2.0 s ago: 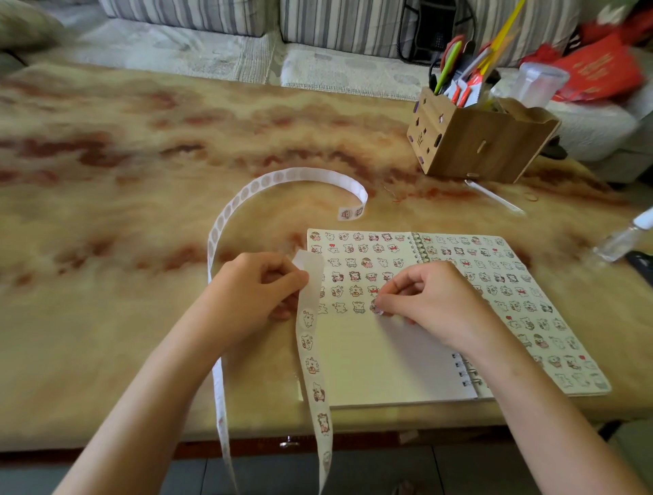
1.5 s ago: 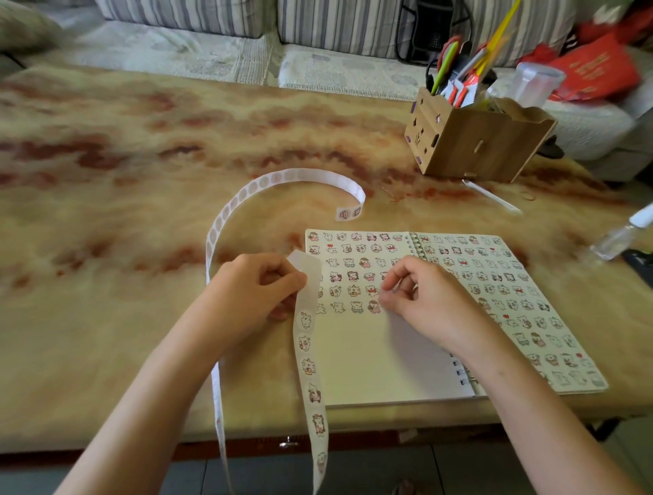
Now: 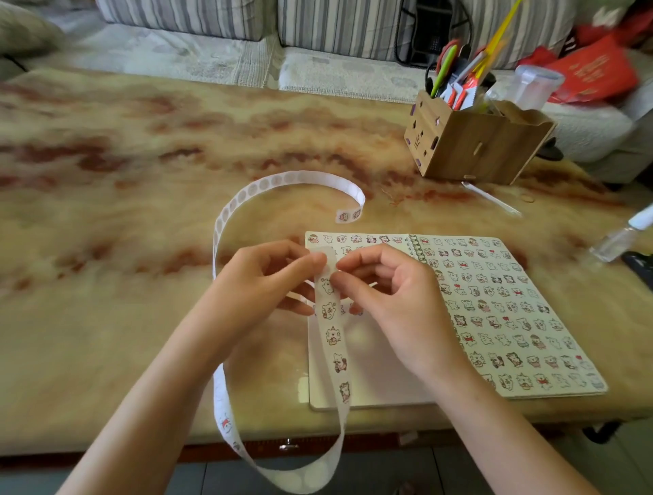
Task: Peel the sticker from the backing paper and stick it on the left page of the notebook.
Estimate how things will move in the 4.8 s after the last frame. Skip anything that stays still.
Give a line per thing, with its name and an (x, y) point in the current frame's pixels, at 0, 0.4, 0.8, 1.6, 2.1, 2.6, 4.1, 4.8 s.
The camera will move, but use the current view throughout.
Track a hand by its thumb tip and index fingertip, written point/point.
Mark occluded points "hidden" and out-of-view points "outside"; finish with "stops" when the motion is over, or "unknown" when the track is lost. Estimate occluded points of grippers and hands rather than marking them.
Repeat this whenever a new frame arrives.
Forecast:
long white sticker backing strip: (331, 324) (335, 320) (339, 318) (342, 319) (332, 322) (329, 335) stops
small round cartoon sticker: (328, 286) (333, 281) (333, 281) (332, 282) (357, 261) (396, 305) stops
small round cartoon sticker: (329, 310) (333, 305) (336, 305) (337, 307) (327, 309) (326, 323) stops
small round cartoon sticker: (333, 336) (337, 331) (343, 329) (347, 329) (334, 332) (331, 345) stops
small round cartoon sticker: (340, 363) (344, 359) (351, 355) (354, 358) (340, 358) (338, 371) stops
small round cartoon sticker: (345, 391) (347, 387) (355, 383) (357, 384) (344, 386) (343, 398) stops
left hand: (322, 254)/(328, 271) (326, 267)/(333, 280) (326, 268)/(335, 280) (323, 269)/(329, 283) (318, 271)/(322, 286) (320, 285)/(323, 298) stops
right hand: (329, 279)/(334, 270) (335, 277)/(331, 269) (334, 279)/(333, 273) (337, 278)/(333, 273) (363, 258)/(363, 258) (394, 299)/(395, 302) (399, 297)/(401, 287) (396, 301)/(402, 288)

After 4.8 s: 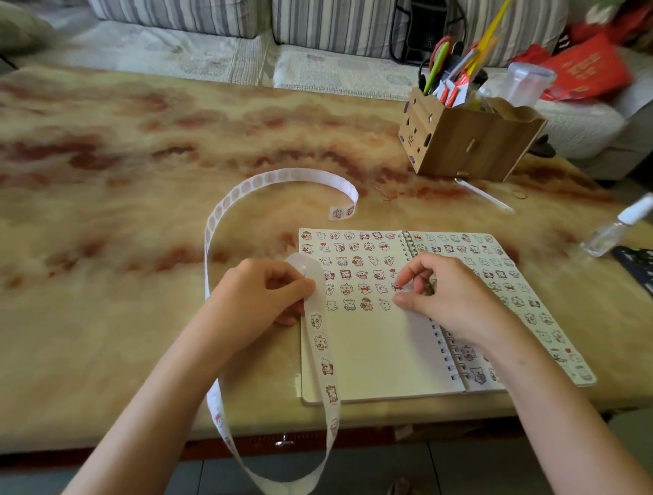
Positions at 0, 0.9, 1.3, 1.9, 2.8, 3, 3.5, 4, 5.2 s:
long white sticker backing strip: (318, 332) (336, 322) (349, 314) (354, 311) (342, 320) (338, 324) (332, 333) stops
small round cartoon sticker: (316, 319) (326, 285) (336, 280) (338, 279) (329, 289) (345, 276) (408, 300) (405, 301) (401, 305)
small round cartoon sticker: (320, 342) (333, 308) (345, 301) (348, 299) (337, 308) (334, 312) (327, 322) stops
small round cartoon sticker: (326, 366) (341, 335) (353, 325) (357, 322) (347, 333) (343, 335) (336, 344) stops
small round cartoon sticker: (332, 394) (344, 362) (356, 351) (361, 346) (354, 357) (348, 360) (342, 368) stops
left hand: (311, 283)/(314, 295) (312, 248)/(321, 261) (330, 265)/(334, 276) (332, 266)/(340, 280) (323, 268)/(329, 281) (319, 270)/(325, 285) (316, 280)/(319, 293) stops
right hand: (389, 296)/(395, 284) (329, 280)/(334, 271) (336, 276)/(337, 269) (338, 276)/(338, 269) (333, 284)/(334, 283) (347, 275)/(349, 274) (402, 292)/(404, 293) (400, 295)/(401, 297) (399, 294)/(402, 298)

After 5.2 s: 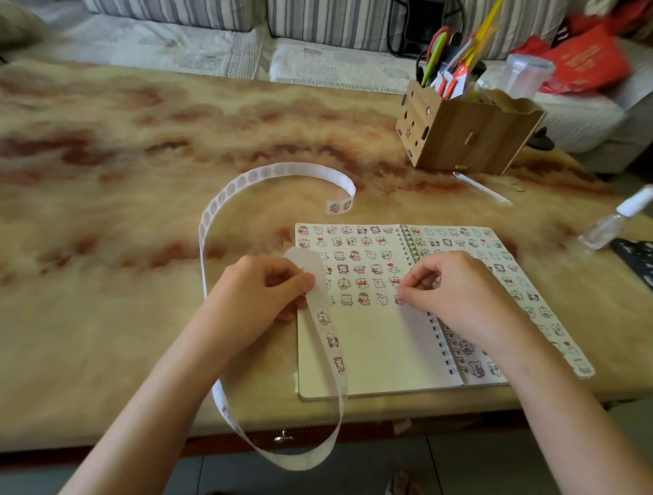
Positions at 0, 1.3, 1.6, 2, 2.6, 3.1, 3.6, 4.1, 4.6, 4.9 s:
long white sticker backing strip: (329, 330) (327, 325) (331, 325) (334, 314) (338, 305) (345, 306) (345, 312) (343, 318) (342, 322) (339, 329)
small round cartoon sticker: (323, 317) (322, 313) (320, 287) (319, 276) (325, 270) (326, 274) (326, 283) (325, 286) (382, 267) (427, 280)
small round cartoon sticker: (333, 340) (332, 336) (329, 312) (331, 300) (335, 293) (339, 295) (339, 303) (337, 305) (338, 311) (335, 319)
small round cartoon sticker: (339, 364) (338, 360) (334, 339) (337, 326) (342, 317) (349, 316) (350, 321) (347, 328) (346, 332) (343, 338)
left hand: (312, 276)/(315, 291) (312, 270)/(315, 286) (302, 248)/(313, 262) (297, 234)/(307, 248) (319, 255)/(324, 271) (318, 253)/(327, 272) (317, 260)/(323, 278) (318, 263)/(324, 280) (322, 267)/(330, 280) (325, 274)/(328, 291)
right hand: (397, 289)/(400, 293) (420, 246)/(417, 253) (429, 220)/(412, 235) (324, 274)/(330, 261) (329, 270)/(328, 260) (330, 274)/(327, 267) (332, 276)/(326, 274) (328, 281)/(328, 280) (385, 265)/(387, 264) (424, 273)/(426, 273)

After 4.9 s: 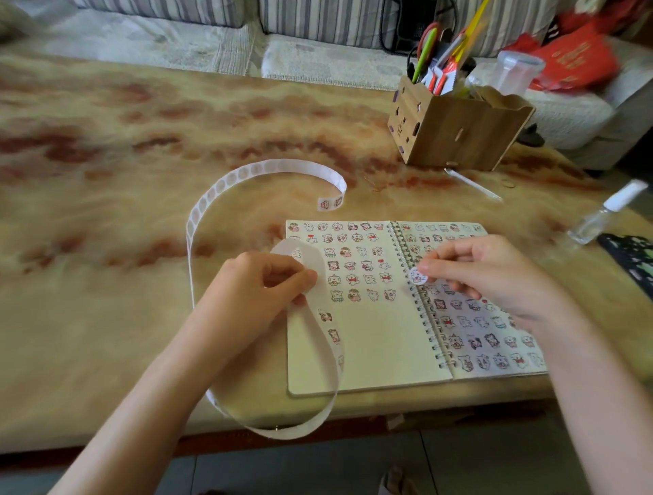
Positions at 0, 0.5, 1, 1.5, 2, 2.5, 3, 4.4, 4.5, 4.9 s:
long white sticker backing strip: (330, 326) (327, 328) (324, 329) (301, 325) (276, 334) (278, 334) (278, 334) (295, 326) (298, 320) (302, 311)
small round cartoon sticker: (417, 276) (408, 287) (407, 290) (343, 294) (300, 314) (296, 315) (295, 315) hidden hidden hidden
small round cartoon sticker: (325, 315) (323, 317) (320, 318) (298, 314) (276, 323) (277, 322) (278, 322) (288, 288) (289, 283) (292, 275)
small round cartoon sticker: (334, 335) (331, 338) (328, 337) (304, 334) (277, 345) (279, 345) (279, 345) (294, 312) (296, 306) (299, 298)
left hand: (315, 270)/(318, 288) (311, 272)/(315, 291) (310, 272)/(314, 289) (289, 267)/(296, 282) (275, 277)/(278, 296) (276, 275)/(279, 294) (278, 276)/(280, 294) (271, 244)/(281, 261) (271, 240)/(279, 257) (286, 246)/(292, 270)
right hand: (414, 268)/(417, 268) (403, 275)/(407, 280) (398, 280)/(402, 284) (346, 288)/(344, 286) (299, 305)/(301, 307) (292, 305)/(298, 308) (295, 308)/(301, 311) (305, 265)/(304, 267) (291, 278)/(294, 270) (295, 277)/(295, 264)

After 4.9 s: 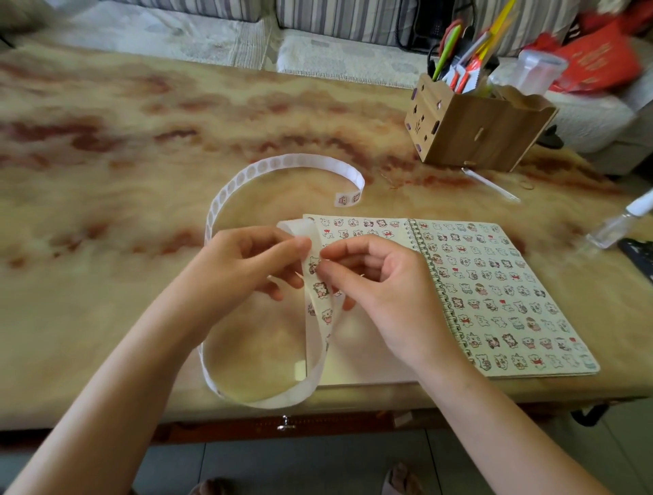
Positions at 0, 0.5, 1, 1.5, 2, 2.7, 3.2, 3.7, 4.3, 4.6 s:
long white sticker backing strip: (323, 303) (326, 305) (315, 310) (301, 313) (301, 314) (301, 316) (305, 326) (303, 325) (303, 325) (310, 314)
small round cartoon sticker: (314, 267) (317, 269) (311, 274) (340, 288) (339, 298) (336, 307) stops
small round cartoon sticker: (320, 290) (322, 292) (313, 297) (300, 301) (300, 301) (300, 303) (305, 314) (303, 313) (303, 313) (306, 275)
left hand: (309, 239)/(314, 263) (314, 251)/(316, 269) (309, 253)/(316, 270) (295, 259)/(304, 270) (296, 260)/(306, 269) (296, 262)/(303, 273) (305, 271)/(313, 280) (304, 270)/(311, 282) (306, 269)/(312, 281) (296, 236)/(308, 248)
right hand: (317, 269)/(319, 257) (321, 266)/(318, 258) (314, 270)/(317, 270) (340, 287)/(345, 289) (341, 297)/(341, 296) (337, 304)/(337, 304) (334, 301)/(337, 303) (324, 291)/(343, 282) (339, 290)/(344, 285) (319, 270)/(321, 268)

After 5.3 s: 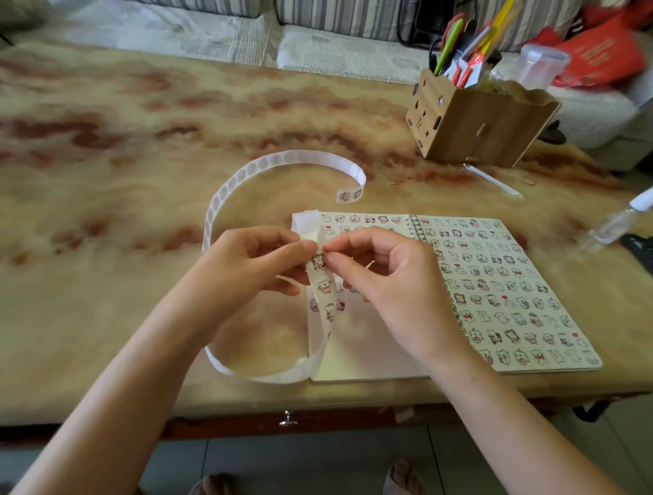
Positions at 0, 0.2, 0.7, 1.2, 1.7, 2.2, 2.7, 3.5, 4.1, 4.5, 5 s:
long white sticker backing strip: (328, 299) (328, 300) (332, 303) (325, 308) (318, 327) (316, 329) (315, 328) (315, 329) (315, 321) (320, 294) (328, 304)
small round cartoon sticker: (318, 262) (319, 264) (318, 269) (332, 257) (357, 299) (355, 302) stops
left hand: (315, 247)/(320, 261) (315, 248)/(320, 261) (314, 247)/(321, 263) (311, 253)/(315, 270) (315, 272)/(317, 288) (314, 273)/(318, 288) (315, 273)/(317, 288) (314, 269)/(316, 288) (312, 265)/(317, 282) (307, 235)/(318, 251) (318, 236)/(323, 258)
right hand: (324, 257)/(320, 249) (325, 259)/(321, 253) (319, 266)/(322, 262) (335, 253)/(338, 253) (355, 295)/(360, 296) (352, 296)/(356, 298) (348, 297)/(365, 285) (342, 289)/(368, 277) (350, 294)/(368, 279) (347, 251)/(345, 263) (322, 268)/(326, 257)

